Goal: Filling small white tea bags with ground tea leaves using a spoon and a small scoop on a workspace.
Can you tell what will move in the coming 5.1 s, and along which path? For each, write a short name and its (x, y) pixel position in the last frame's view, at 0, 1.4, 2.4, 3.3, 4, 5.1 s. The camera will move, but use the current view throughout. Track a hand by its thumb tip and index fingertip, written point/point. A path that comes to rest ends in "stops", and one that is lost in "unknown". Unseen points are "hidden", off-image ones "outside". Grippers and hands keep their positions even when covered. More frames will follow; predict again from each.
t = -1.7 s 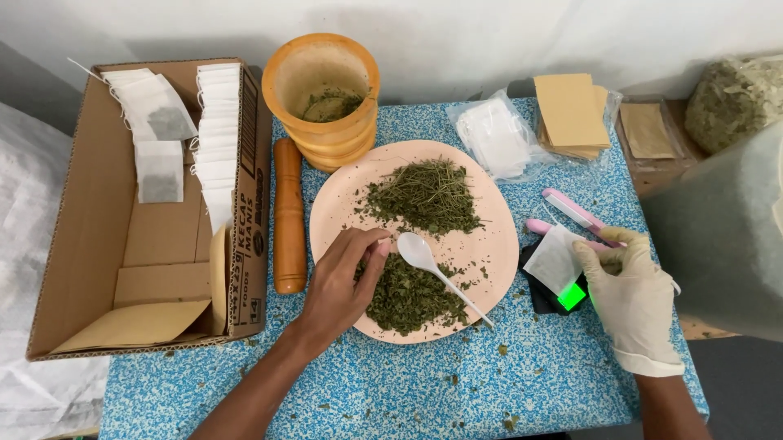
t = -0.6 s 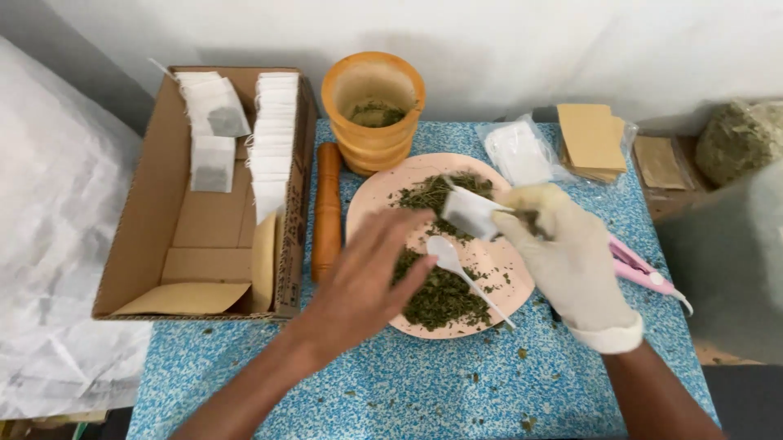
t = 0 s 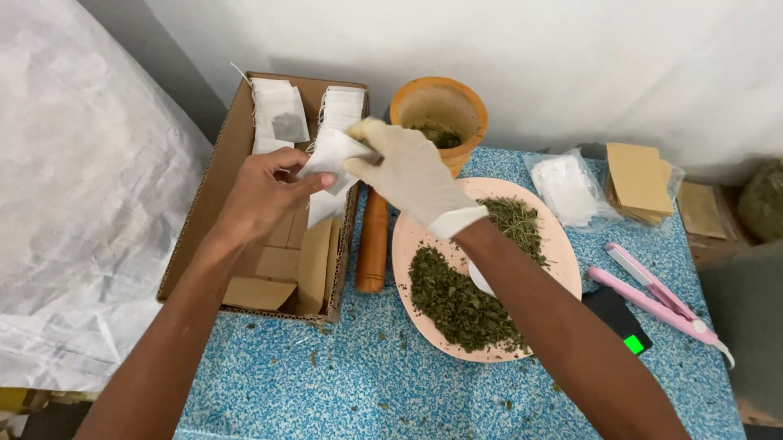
filled white tea bag: (333, 161) (320, 195) (320, 205) (319, 209) (327, 200) (329, 208)
left hand: (339, 183)/(326, 181) (314, 194)/(318, 192) (311, 198)/(322, 188) (324, 211)/(318, 206) (333, 213)/(309, 190) (325, 147)/(315, 148)
right hand: (348, 163)/(348, 137) (323, 176)/(338, 179) (331, 178)/(334, 180) (329, 179)/(341, 188) (345, 150)/(345, 154) (436, 301)/(440, 297)

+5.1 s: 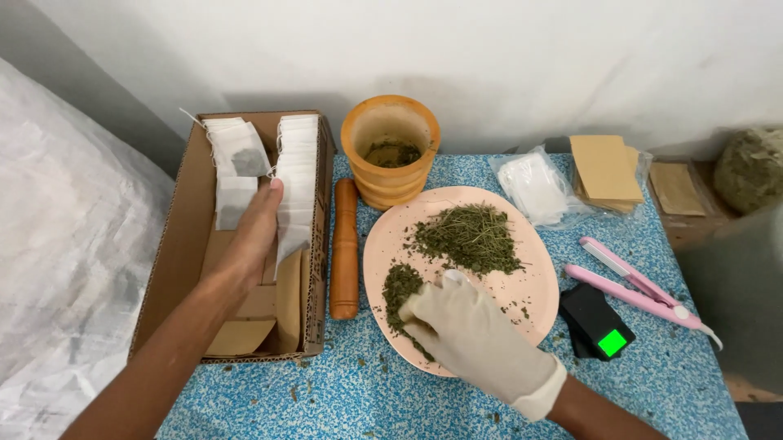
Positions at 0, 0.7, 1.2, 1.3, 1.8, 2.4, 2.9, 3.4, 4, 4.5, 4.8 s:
white drawstring tea bag: hidden hidden hidden hidden hidden (601, 233) (534, 270) (489, 257) (491, 263) stops
left hand: (275, 182)/(271, 181) (456, 269)/(440, 240) (561, 222)/(555, 206) (552, 218)/(550, 211) (548, 209)/(546, 209) (556, 226)/(569, 201) (514, 257)/(517, 264) (484, 277)/(483, 269) (483, 278)/(488, 271) (490, 281)/(496, 279) (491, 291)/(500, 279)
right hand: (406, 323)/(410, 318) (519, 303)/(520, 277) (567, 233)/(560, 220) (569, 229)/(564, 217) (557, 228)/(561, 227) (623, 256)/(617, 289) (574, 291)/(563, 275) (492, 281)/(487, 268) (506, 283)/(501, 271) (500, 291)/(497, 273) (493, 294)/(492, 278)

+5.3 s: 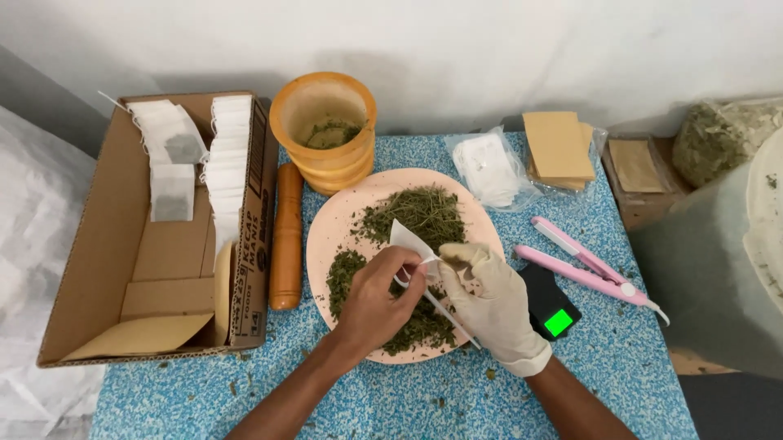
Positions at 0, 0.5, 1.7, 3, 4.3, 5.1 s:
white drawstring tea bag: (412, 246) (405, 240) (406, 251) (430, 264) stops
left hand: (427, 267)/(426, 270) (425, 265)/(424, 273) (425, 266)/(425, 272) (446, 286)/(434, 231) (417, 261)/(403, 232) (412, 256)/(411, 238)
right hand: (442, 261)/(447, 248) (441, 264)/(436, 268) (439, 275)/(434, 267) (460, 265)/(451, 254) (456, 260)/(453, 255) (457, 255)/(456, 255)

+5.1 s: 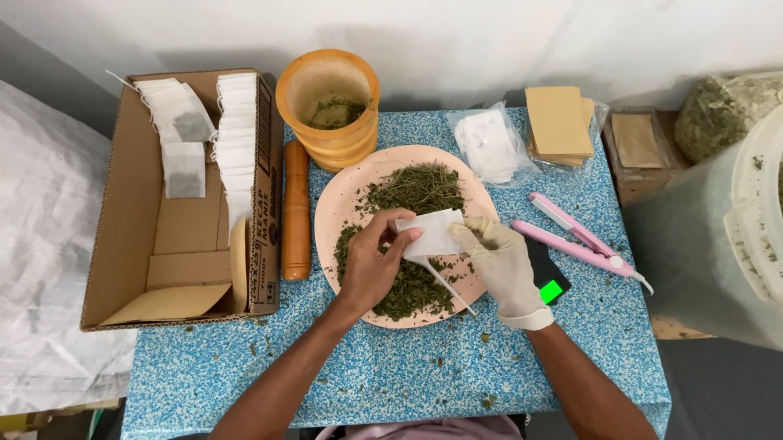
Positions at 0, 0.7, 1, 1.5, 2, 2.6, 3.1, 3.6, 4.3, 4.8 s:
white drawstring tea bag: (429, 233) (427, 232) (428, 233) (428, 233) (430, 233) (432, 235) (430, 237) (431, 247) stops
left hand: (413, 230)/(412, 213) (409, 227)/(408, 213) (408, 227)/(409, 214) (408, 228)/(410, 215) (410, 225)/(415, 219) (415, 228)/(418, 226) (412, 233)/(417, 227) (451, 269)/(443, 226) stops
right hand: (455, 228)/(454, 228) (453, 230)/(455, 229) (453, 230)/(454, 231) (455, 231)/(454, 229) (455, 229)/(453, 230) (455, 227)/(456, 236) (452, 229)/(450, 232) (442, 242)/(436, 238) (455, 243)/(437, 241) (439, 249)/(431, 237)

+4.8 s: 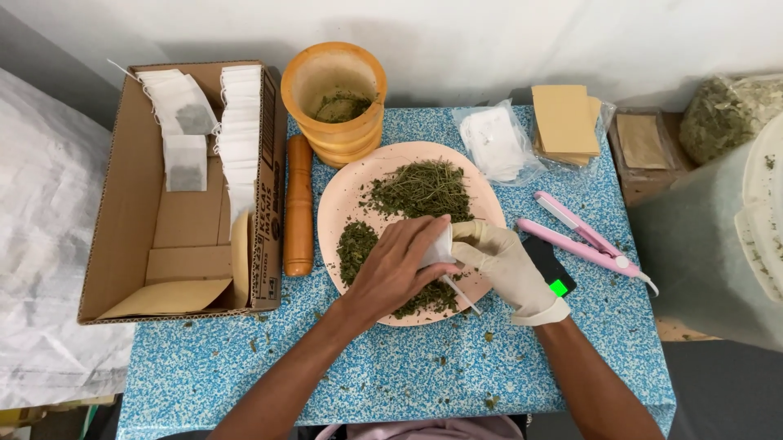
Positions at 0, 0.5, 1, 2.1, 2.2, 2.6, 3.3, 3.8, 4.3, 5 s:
white drawstring tea bag: (437, 248) (442, 248) (444, 251) (440, 249) (440, 250) (429, 241) (413, 234) (401, 240) (390, 233) (391, 228)
white plastic spoon: (449, 281) (449, 281) (449, 281) (449, 281) (449, 281) (449, 281) (449, 281) (434, 288) (433, 261) (461, 245)
left hand: (453, 270)/(448, 219) (452, 267)/(453, 227) (456, 269)/(459, 229) (454, 272)/(449, 228) (454, 271)/(450, 228) (442, 257)/(438, 219) (426, 247)/(417, 212) (420, 254)/(407, 215) (407, 245)/(394, 209) (405, 241)/(394, 205)
right hand: (445, 246)/(436, 234) (439, 244)/(438, 240) (435, 247)/(437, 240) (438, 248)/(439, 242) (437, 248)/(437, 243) (449, 233)/(442, 232) (437, 238)/(438, 230) (430, 273)/(444, 269) (441, 260)/(444, 253) (469, 249)/(458, 222)

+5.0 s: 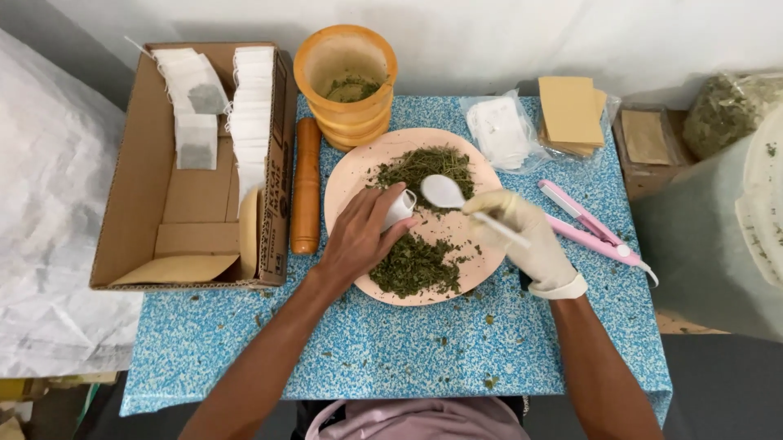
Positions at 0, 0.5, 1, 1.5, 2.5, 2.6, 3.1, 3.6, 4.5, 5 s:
white drawstring tea bag: (399, 209) (407, 218) (409, 223) (411, 224) (409, 218) (408, 217) (407, 219) stops
white plastic spoon: (471, 210) (477, 214) (482, 205) (488, 194) (458, 227) (466, 227) (466, 211) (467, 209) (469, 205) (462, 226)
left hand: (412, 221)/(403, 186) (423, 238)/(413, 196) (424, 241)/(415, 197) (429, 245)/(419, 193) (422, 235)/(413, 188) (422, 234)/(412, 188) (421, 235)/(413, 188) (422, 241)/(414, 192) stops
right hand: (475, 230)/(465, 204) (476, 202)/(468, 219) (491, 190)/(478, 212) (504, 188)/(484, 194) (464, 245)/(450, 233) (476, 240)/(459, 236) (478, 200)/(464, 214) (481, 198)/(465, 211) (482, 207)/(461, 212) (468, 240)/(456, 231)

